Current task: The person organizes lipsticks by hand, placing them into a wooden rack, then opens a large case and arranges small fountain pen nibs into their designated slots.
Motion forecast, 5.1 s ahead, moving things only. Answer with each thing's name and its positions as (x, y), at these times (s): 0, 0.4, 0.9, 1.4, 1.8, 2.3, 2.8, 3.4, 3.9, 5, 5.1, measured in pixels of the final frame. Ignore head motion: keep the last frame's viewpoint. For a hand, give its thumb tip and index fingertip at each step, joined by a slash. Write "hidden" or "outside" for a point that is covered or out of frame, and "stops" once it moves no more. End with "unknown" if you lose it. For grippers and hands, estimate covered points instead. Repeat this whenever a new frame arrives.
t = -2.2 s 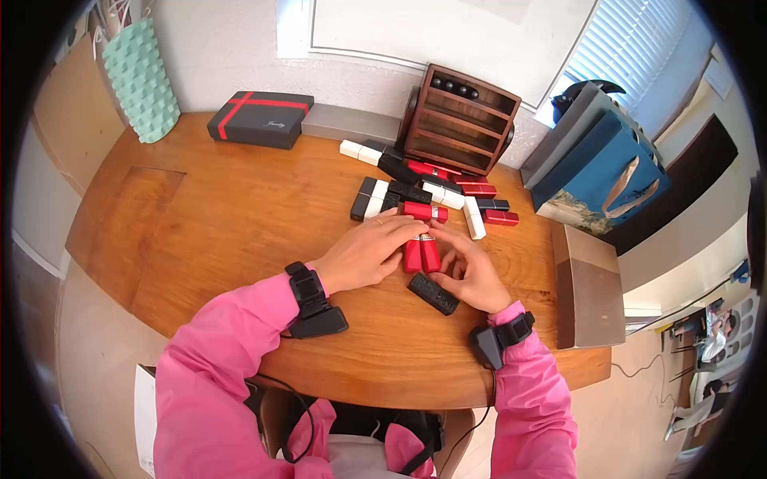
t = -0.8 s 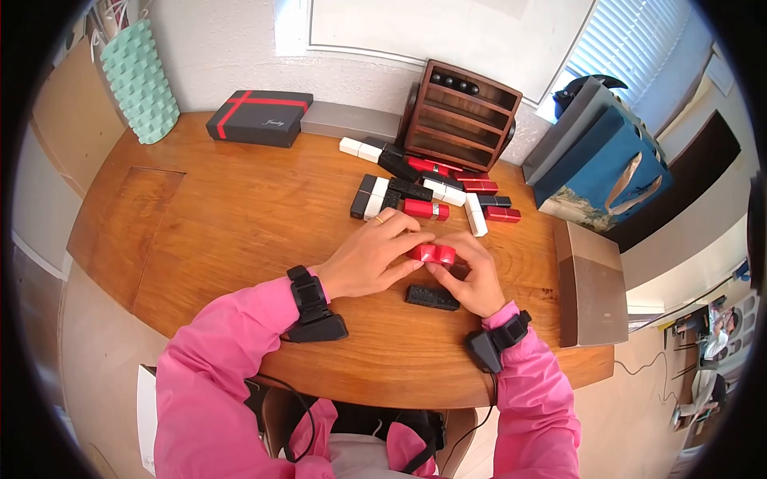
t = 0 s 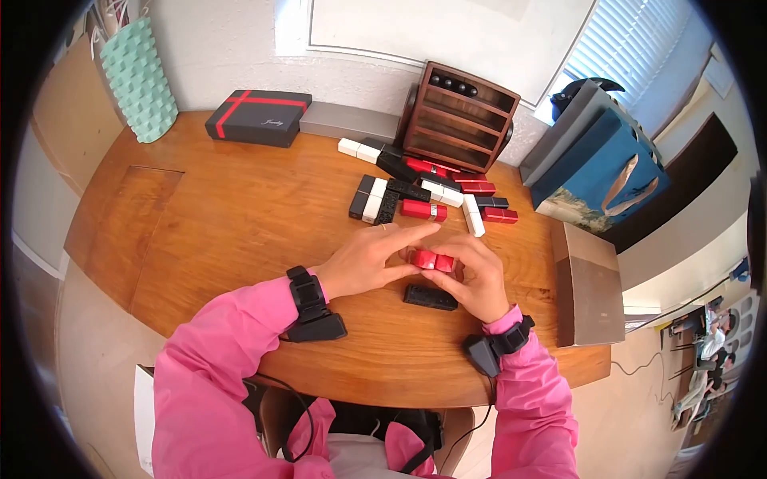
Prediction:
pair of red lipsticks: (433, 260) (444, 255) (504, 101) stops
red lipstick with silver band: (423, 211) (423, 211) (423, 211) (423, 211) (423, 211) (423, 211) (423, 211) (429, 224) (433, 234) (440, 243) (435, 245)
left hand: (416, 273)/(436, 223) (419, 277)/(433, 208) (416, 271)/(431, 211) (417, 272)/(433, 219) (418, 270)/(432, 224) (416, 268)/(433, 225) (416, 267)/(430, 233) (411, 263)/(421, 246) (411, 257)/(414, 250) (414, 237)/(417, 231) (432, 254)/(429, 228)
right hand: (428, 273)/(434, 247) (444, 265)/(448, 243) (502, 111)/(509, 94) (501, 105)/(505, 89) (501, 113)/(503, 97) (492, 118)/(504, 93) (502, 110)/(510, 102) (477, 151)/(479, 141) (441, 247)/(446, 230) (437, 252)/(436, 236) (432, 254)/(434, 237)

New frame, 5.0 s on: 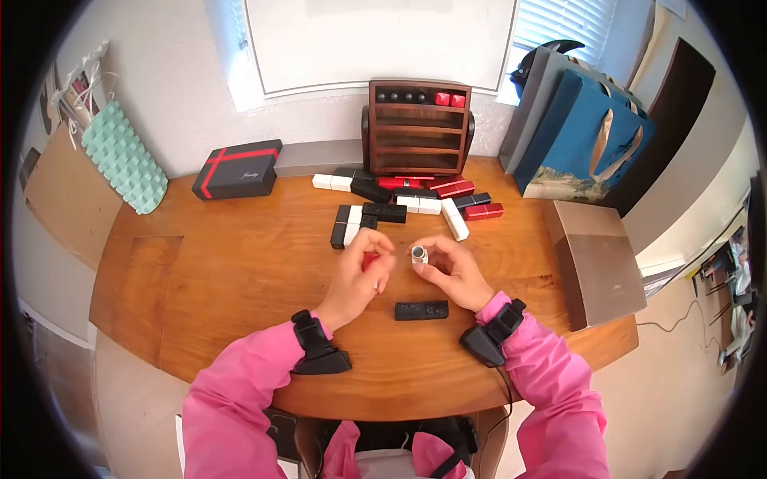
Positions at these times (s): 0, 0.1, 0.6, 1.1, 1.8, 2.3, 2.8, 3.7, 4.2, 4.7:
red lipstick with silver band: (421, 255) (416, 258) (416, 267) (417, 274) (417, 276) (417, 276) (420, 283) (418, 279) (418, 277) (411, 264)
left hand: (387, 258)/(391, 250) (410, 269)/(402, 245) (421, 280)/(420, 260) (418, 283)/(421, 265) (419, 285)/(417, 269) (419, 286)/(421, 267) (419, 293)/(427, 277) (416, 286)/(426, 270) (416, 284)/(426, 266) (409, 264)/(404, 257)
right hand: (415, 266)/(412, 250) (411, 269)/(410, 252) (410, 276)/(409, 255) (412, 284)/(405, 264) (409, 287)/(408, 265) (414, 287)/(405, 267) (416, 286)/(402, 267) (412, 290)/(401, 264) (415, 286)/(396, 258) (406, 279)/(411, 259)

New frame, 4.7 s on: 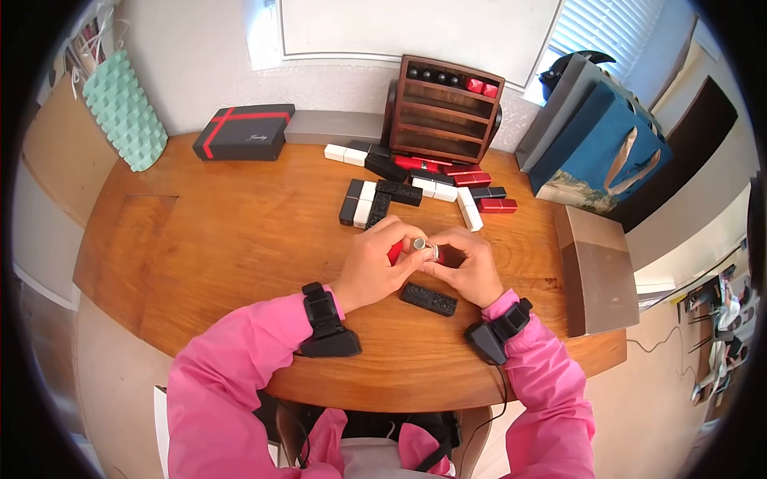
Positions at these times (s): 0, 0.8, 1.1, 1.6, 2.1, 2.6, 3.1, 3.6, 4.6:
red lipstick with silver band: (429, 250) (433, 255) (432, 252) (434, 250) (424, 255) (431, 236) (431, 245) (434, 264) (451, 250)
left hand: (425, 250)/(421, 242) (421, 234)/(400, 262) (416, 229)/(402, 255) (423, 240)/(413, 251) (409, 233)/(411, 221) (411, 232)/(418, 206) (413, 230)/(411, 243) (432, 270)/(423, 258) (406, 175)/(417, 158)
right hand: (419, 265)/(426, 245) (434, 258)/(436, 242) (432, 258)/(437, 240) (428, 257)/(438, 238) (420, 269)/(432, 250) (428, 253)/(439, 227) (427, 260)/(438, 231) (421, 269)/(423, 251) (438, 247)/(443, 246)

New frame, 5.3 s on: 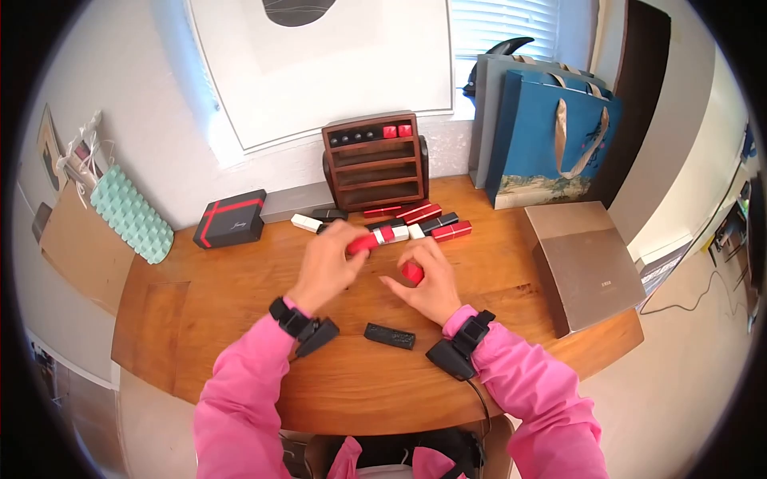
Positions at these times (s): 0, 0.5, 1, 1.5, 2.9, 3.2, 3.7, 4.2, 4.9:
red lipstick with silver band: (412, 272) (401, 282) (399, 288) (403, 290) (398, 297) (400, 297) (398, 296) (403, 290) (405, 288)
red lipstick with silver band: (370, 241) (371, 279) (367, 281) (374, 280) (375, 297) (377, 298) (374, 295) (375, 288) (375, 280)
left hand: (364, 254)/(366, 232) (376, 287)/(372, 265) (345, 260)/(345, 249) (377, 286)/(365, 273) (381, 304)/(376, 289) (383, 304)/(382, 288) (381, 300)/(379, 283) (367, 277)/(360, 284) (345, 271)/(351, 277)
right hand: (387, 275)/(400, 265) (377, 293)/(384, 274) (374, 289)/(384, 272) (381, 290)/(379, 273) (379, 307)/(376, 286) (381, 304)/(374, 288) (379, 307)/(367, 288) (378, 295)/(379, 277) (378, 294)/(384, 278)

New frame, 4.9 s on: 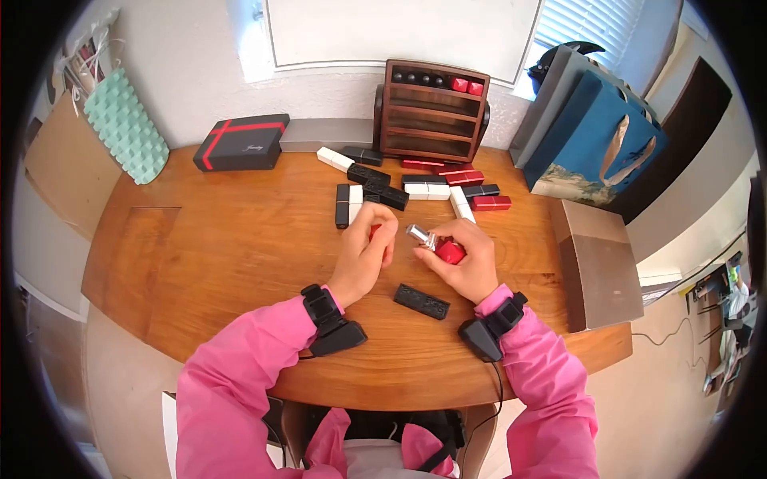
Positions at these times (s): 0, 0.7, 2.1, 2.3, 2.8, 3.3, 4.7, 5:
red lipstick with silver band: (452, 253) (453, 250) (447, 255) (447, 250) (435, 239) (425, 253) (473, 110) (473, 110)
red lipstick with silver band: (425, 238) (418, 237) (413, 253) (411, 246) (409, 240) (406, 253) (459, 107) (459, 107)
left hand: (391, 221)/(393, 229) (407, 225)/(419, 220) (410, 252)/(422, 242) (412, 252)/(423, 236) (414, 251)/(420, 223) (428, 268)/(431, 237) (450, 130)/(438, 101) (459, 145)/(437, 105)
right hand: (419, 253)/(432, 238) (419, 252)/(433, 233) (416, 267)/(424, 263) (414, 265)/(424, 258) (437, 254)/(425, 218) (428, 266)/(410, 220) (445, 234)/(457, 202) (444, 233)/(453, 205)

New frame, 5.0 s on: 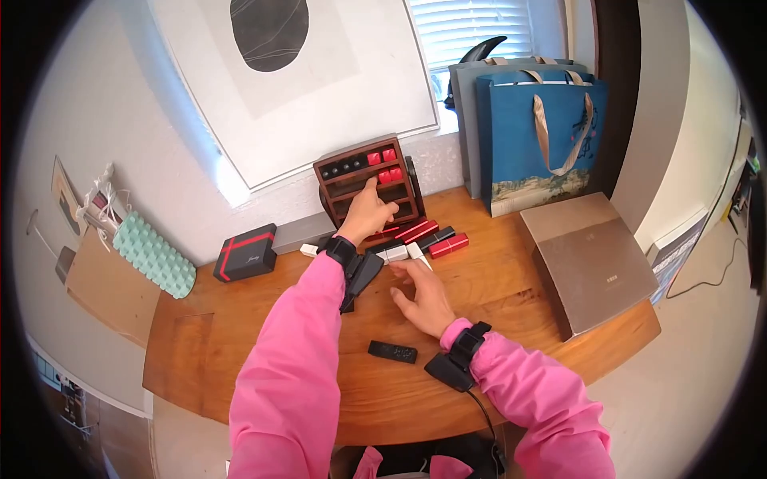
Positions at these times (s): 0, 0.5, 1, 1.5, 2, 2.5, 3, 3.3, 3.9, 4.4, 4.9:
black patterned lipstick: (392, 352) (392, 352) (392, 352) (392, 352) (391, 344) (375, 286) stops
matte black square lipstick: (314, 290) (314, 290) (314, 290) (314, 290) (314, 290) (321, 291) (321, 285) (316, 285) (301, 281) (346, 330) (346, 330)
matte black square lipstick: (431, 239) (431, 239) (431, 239) (431, 239) (431, 239) (431, 239) (431, 239) (428, 241) (437, 248) (420, 267) (382, 312)
metallic red square lipstick: (448, 245) (448, 245) (448, 245) (448, 245) (448, 245) (448, 245) (448, 245) (444, 246) (443, 258) (432, 264) (417, 272)
left hand: (394, 209)/(371, 180) (361, 203)/(348, 168) (395, 182)/(368, 159) (382, 202)/(366, 166) (313, 264)/(319, 258) (327, 269)/(332, 255) (338, 285)/(330, 267) (329, 285)/(323, 267) (323, 281)/(314, 260) (355, 293)/(354, 272) (327, 254)/(329, 240)
right hand: (395, 290)/(395, 265) (396, 291)/(392, 270) (397, 291)/(393, 272) (397, 290)/(393, 279) (383, 359)/(378, 333) (391, 294)/(380, 278) (400, 286)/(390, 269) (435, 260)/(430, 239) (436, 256)/(438, 240) (412, 272)/(413, 263) (378, 320)/(374, 305)

